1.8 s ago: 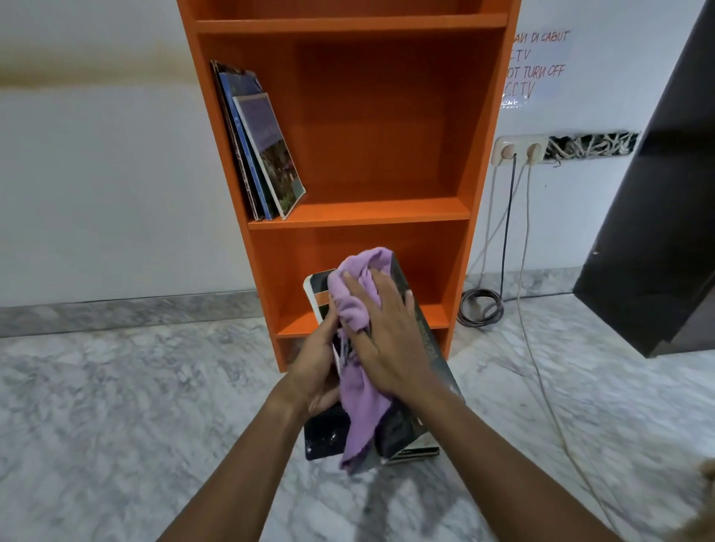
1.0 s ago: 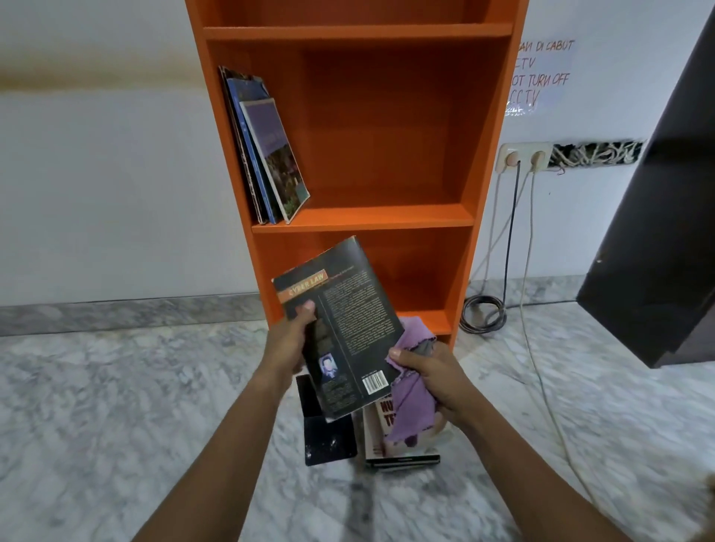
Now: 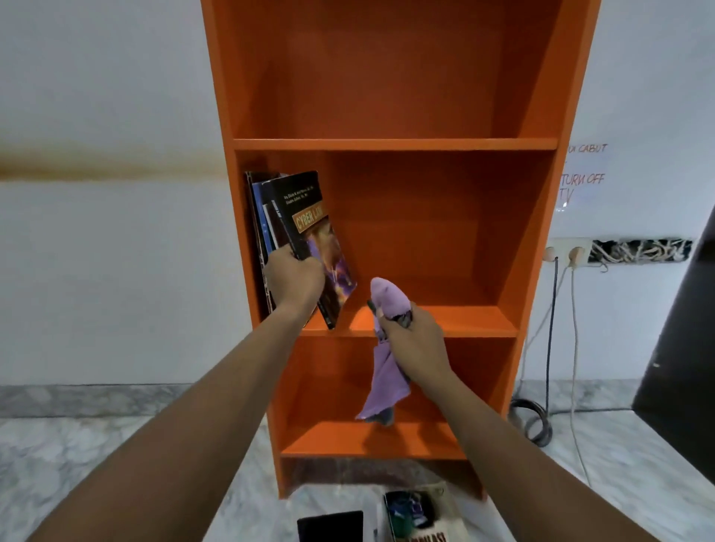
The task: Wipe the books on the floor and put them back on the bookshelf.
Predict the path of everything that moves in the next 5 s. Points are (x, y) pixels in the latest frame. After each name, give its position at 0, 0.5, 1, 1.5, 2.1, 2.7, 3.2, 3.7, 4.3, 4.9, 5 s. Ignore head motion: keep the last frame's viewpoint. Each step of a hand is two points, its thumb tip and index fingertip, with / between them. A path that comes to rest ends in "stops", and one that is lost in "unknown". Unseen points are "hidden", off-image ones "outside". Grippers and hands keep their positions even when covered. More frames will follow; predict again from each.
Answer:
purple cloth: (387, 352) (362, 335) (421, 443) outside (417, 488) (466, 494) (422, 480) (503, 523) (376, 466) (464, 516) (470, 530)
cream Kompilasi Hukum Telematika book: (425, 523) (425, 523) (425, 523) (418, 494) (449, 508) (431, 516) (408, 458) (426, 450) (396, 438) (392, 469) (382, 459)
left hand: (309, 261)/(319, 261) (305, 257)/(295, 256) (379, 448)/(380, 443) (423, 535)/(415, 537) outside/(428, 499) outside/(415, 508) (402, 507)/(402, 460) (402, 486)/(405, 455) (367, 411)/(388, 423) (346, 410)/(378, 404) (335, 406)/(367, 400)
right hand: (377, 312)/(381, 331) (352, 307)/(350, 307) (421, 415)/(420, 418) (461, 528)/(462, 512) (413, 491)/(400, 456) (468, 437)/(461, 425) (428, 483)/(412, 444) (464, 434)/(448, 429) (374, 507)/(377, 426) (453, 438)/(440, 441) (454, 456)/(439, 459)

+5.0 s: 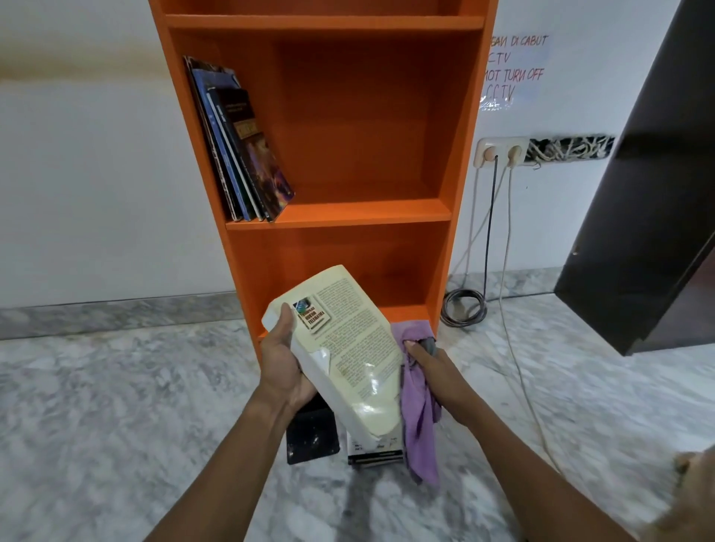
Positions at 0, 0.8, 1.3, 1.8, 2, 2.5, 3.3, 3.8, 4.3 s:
purple cloth: (417, 397) (384, 346) (345, 341) (365, 324) (358, 276) (326, 180) (325, 221) (340, 259) (383, 392)
cream Kompilasi Hukum Telematika book: (341, 349) (349, 306) (316, 297) (335, 303) (331, 255) (289, 139) (267, 147) (271, 164) (271, 164)
left hand: (293, 304)/(325, 300) (385, 298)/(365, 301) (313, 300)/(319, 286) (323, 307)/(322, 305) (312, 276)/(311, 258) (276, 150)/(269, 148) (265, 154)/(260, 157) (273, 216)/(261, 205) (357, 424)/(350, 427)
right hand: (405, 342)/(392, 347) (371, 338)/(378, 342) (332, 305)/(345, 285) (373, 260)/(371, 272) (365, 212)/(367, 237) (340, 133)/(340, 148) (330, 181)/(328, 197) (337, 214)/(337, 225) (395, 380)/(396, 369)

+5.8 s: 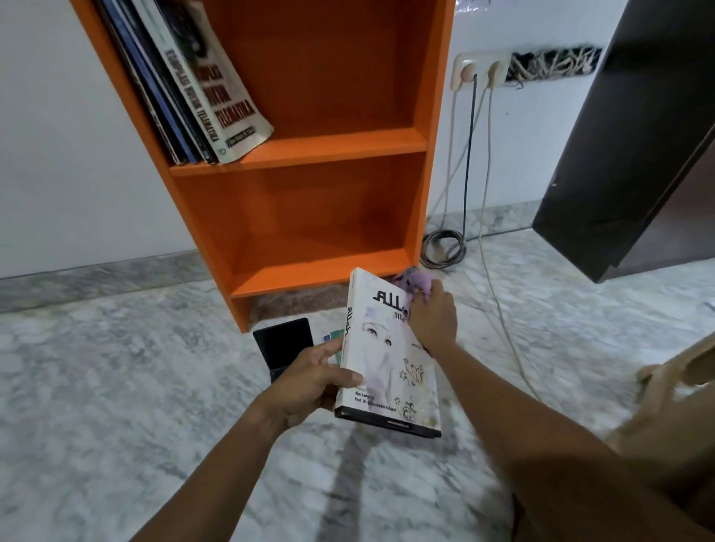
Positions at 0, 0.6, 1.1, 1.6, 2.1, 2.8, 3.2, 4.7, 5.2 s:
purple cloth: (413, 284) (339, 289) (387, 314) (360, 262) (452, 271) (370, 305) (408, 309) (384, 312) (313, 301)
white Allah book: (388, 355) (386, 335) (345, 298) (393, 342) (404, 360) (329, 293) (356, 278) (310, 293) (286, 267)
left hand: (362, 385)/(368, 342) (363, 360)/(365, 327) (333, 331)/(330, 295) (367, 362)/(370, 320) (368, 365)/(375, 323) (306, 320)/(306, 290) (310, 305)/(319, 277) (253, 227)/(263, 234) (285, 252)/(296, 258)
right hand: (420, 292)/(423, 292) (348, 309)/(339, 290) (388, 324)/(389, 316) (353, 269)/(351, 263) (466, 276)/(455, 284) (375, 309)/(370, 316) (385, 271)/(383, 258) (345, 298)/(340, 281) (321, 327)/(312, 297)

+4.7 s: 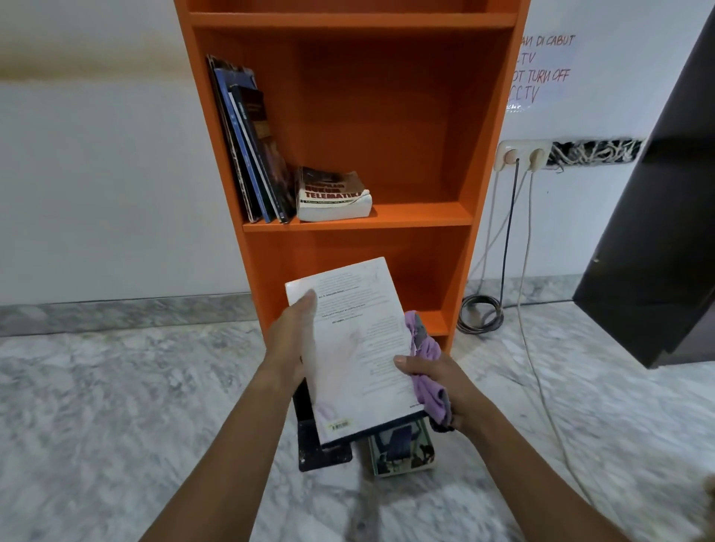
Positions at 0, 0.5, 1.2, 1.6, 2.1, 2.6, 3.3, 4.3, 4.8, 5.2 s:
purple cloth: (428, 378) (359, 359) (423, 349) (422, 355) (401, 439) (404, 446) stops
cream Kompilasi Hukum Telematika book: (332, 196) (332, 196) (332, 196) (332, 196) (332, 196) (332, 196) (332, 196) (333, 120) (281, 132) (266, 135)
white Allah book: (355, 350) (334, 322) (374, 354) (364, 347) (328, 352) (329, 296) (381, 120) (382, 145) (304, 155) (288, 156)
left hand: (315, 286)/(320, 290) (339, 309)/(346, 315) (355, 329)/(359, 318) (345, 369)/(339, 354) (320, 372)/(309, 365) (333, 312)/(319, 306) (380, 135)/(370, 137) (330, 175)/(314, 165) (301, 193)/(286, 179) (285, 185)/(273, 176)
right hand: (391, 360)/(385, 341) (365, 386)/(358, 355) (422, 330)/(415, 343) (420, 336)/(417, 351) (392, 414)/(406, 405) (338, 386)/(344, 315) (379, 185)/(396, 149) (377, 186)/(394, 155) (304, 205)/(310, 159) (291, 215)/(291, 168)

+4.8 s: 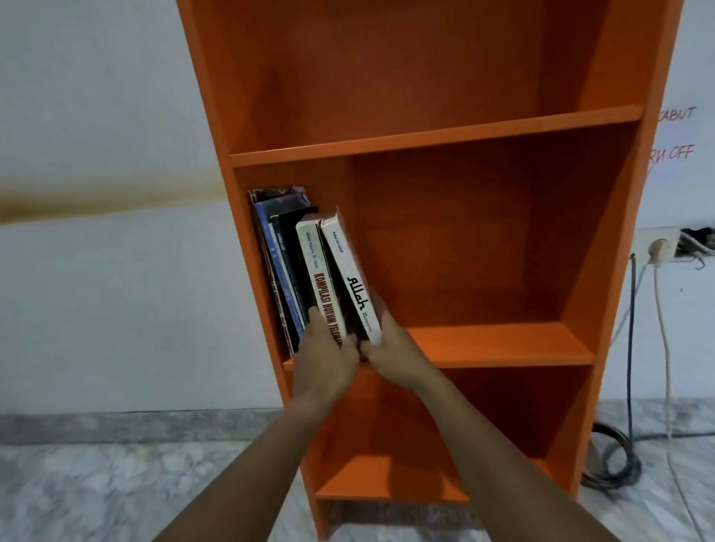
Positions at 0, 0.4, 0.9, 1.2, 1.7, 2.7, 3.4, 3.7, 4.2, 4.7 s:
cream Kompilasi Hukum Telematika book: (322, 279) (309, 278) (309, 283) (308, 282) (306, 277) (309, 282) stops
white Allah book: (354, 279) (332, 280) (325, 278) (326, 280) (335, 277) (337, 290) stops
left hand: (350, 330)/(331, 313) (330, 318)/(317, 308) (321, 322)/(311, 316) (313, 335)/(301, 329) (323, 318)/(309, 303) outside outside outside outside outside
right hand: (353, 344)/(362, 284) (338, 354)/(338, 294) (326, 344)/(334, 305) (323, 344)/(334, 314) (340, 337)/(366, 282) outside outside outside outside outside

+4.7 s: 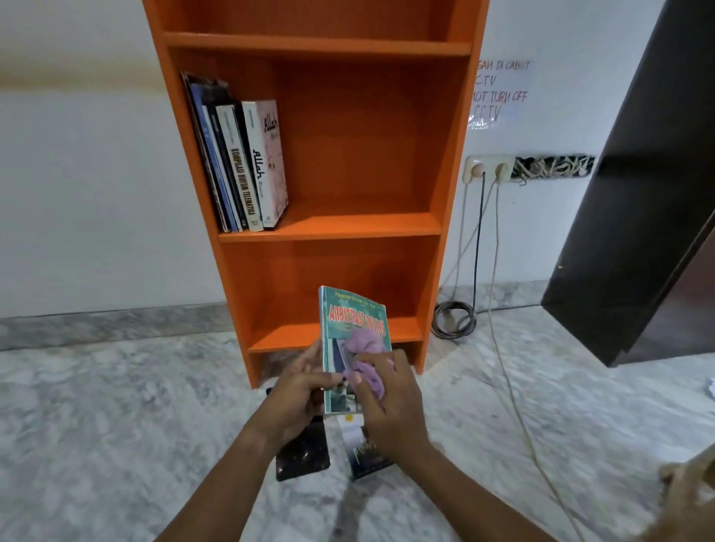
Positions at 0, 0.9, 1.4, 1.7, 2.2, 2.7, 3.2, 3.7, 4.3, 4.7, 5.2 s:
purple cloth: (365, 358) (322, 365) (372, 308) (380, 379) (362, 347) (381, 317) (391, 328) (365, 183) (316, 191) (327, 206) (372, 295)
green Arbitrase Online book: (352, 350) (304, 329) (362, 397) (318, 370) (322, 321) (351, 351) (351, 324) (298, 183) (274, 156) (280, 156) (279, 165)
left hand: (344, 381)/(344, 337) (305, 312)/(329, 324) (319, 334)/(358, 333) (272, 324)/(306, 319) (351, 320)/(354, 328) (341, 331)/(356, 335) (327, 338)/(331, 330) (291, 210)/(289, 203) (278, 193)/(271, 195) (281, 198)/(260, 193) (326, 299)/(322, 296)
right hand: (358, 371)/(356, 365) (313, 396)/(307, 361) (369, 303)/(362, 298) (361, 354)/(347, 362) (355, 361)/(358, 362) (376, 310)/(372, 307) (379, 308)/(373, 292) (358, 183)/(366, 180) (313, 196)/(318, 192) (322, 215)/(326, 207) (365, 292)/(370, 287)

